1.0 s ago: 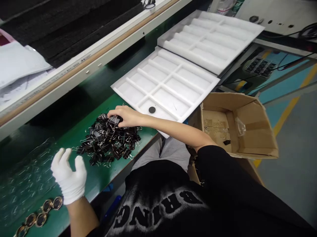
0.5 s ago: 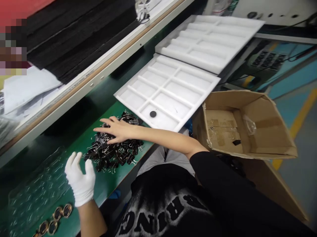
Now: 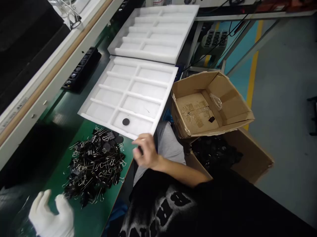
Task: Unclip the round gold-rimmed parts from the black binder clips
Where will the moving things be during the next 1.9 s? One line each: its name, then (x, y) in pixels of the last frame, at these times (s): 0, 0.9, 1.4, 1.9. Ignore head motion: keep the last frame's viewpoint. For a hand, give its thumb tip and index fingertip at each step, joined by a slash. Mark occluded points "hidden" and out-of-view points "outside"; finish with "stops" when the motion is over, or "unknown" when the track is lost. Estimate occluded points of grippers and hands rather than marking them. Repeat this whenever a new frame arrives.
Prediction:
single black binder clip: (212, 119) (212, 119) (212, 119) (206, 107)
right hand: (133, 148)/(131, 142) (160, 133)/(161, 128) (206, 103)/(208, 102) (203, 108)/(205, 106)

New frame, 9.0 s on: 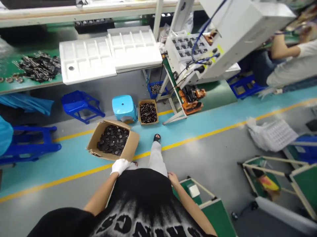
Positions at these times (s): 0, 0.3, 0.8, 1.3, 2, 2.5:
cardboard box of binder clips: (148, 113) (148, 113) (149, 114) (151, 116) (154, 113) (128, 103)
left hand: (130, 162)/(127, 163) (146, 136)/(145, 139) (143, 116)/(141, 116) (142, 118)/(141, 119) (140, 121)/(141, 125) (115, 108)/(115, 112)
right hand: (165, 167)/(167, 166) (169, 135)/(170, 135) (156, 112)/(157, 111) (158, 114)/(158, 114) (165, 115)/(168, 116) (138, 99)/(140, 100)

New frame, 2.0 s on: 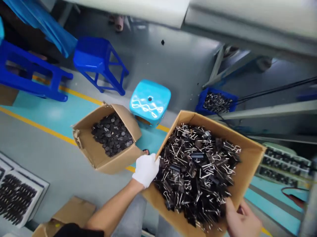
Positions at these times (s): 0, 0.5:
cardboard box of binder clips: (199, 174) (158, 111)
left hand: (157, 157)/(154, 161) (125, 106)/(123, 112)
right hand: (223, 196)/(224, 193) (185, 113)/(186, 117)

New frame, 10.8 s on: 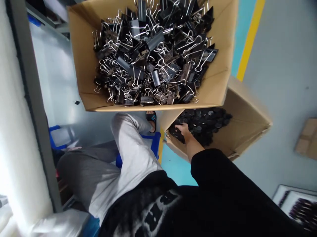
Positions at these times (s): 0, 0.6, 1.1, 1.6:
handful of black round discs: hidden (212, 146) outside outside

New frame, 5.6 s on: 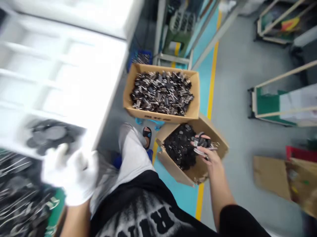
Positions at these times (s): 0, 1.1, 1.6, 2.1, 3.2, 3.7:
handful of black discs with a binder clip: (203, 143) outside (29, 128) (14, 133) (6, 139) hidden
left hand: (97, 155)/(85, 154) (63, 181)/(43, 176) (66, 179)/(48, 173) (64, 183)/(42, 179) (66, 182)/(45, 178) unknown
right hand: (197, 148)/(201, 137) (22, 126)/(4, 129) (51, 124)/(25, 128) (41, 130)/outside (51, 147)/(51, 134) unknown

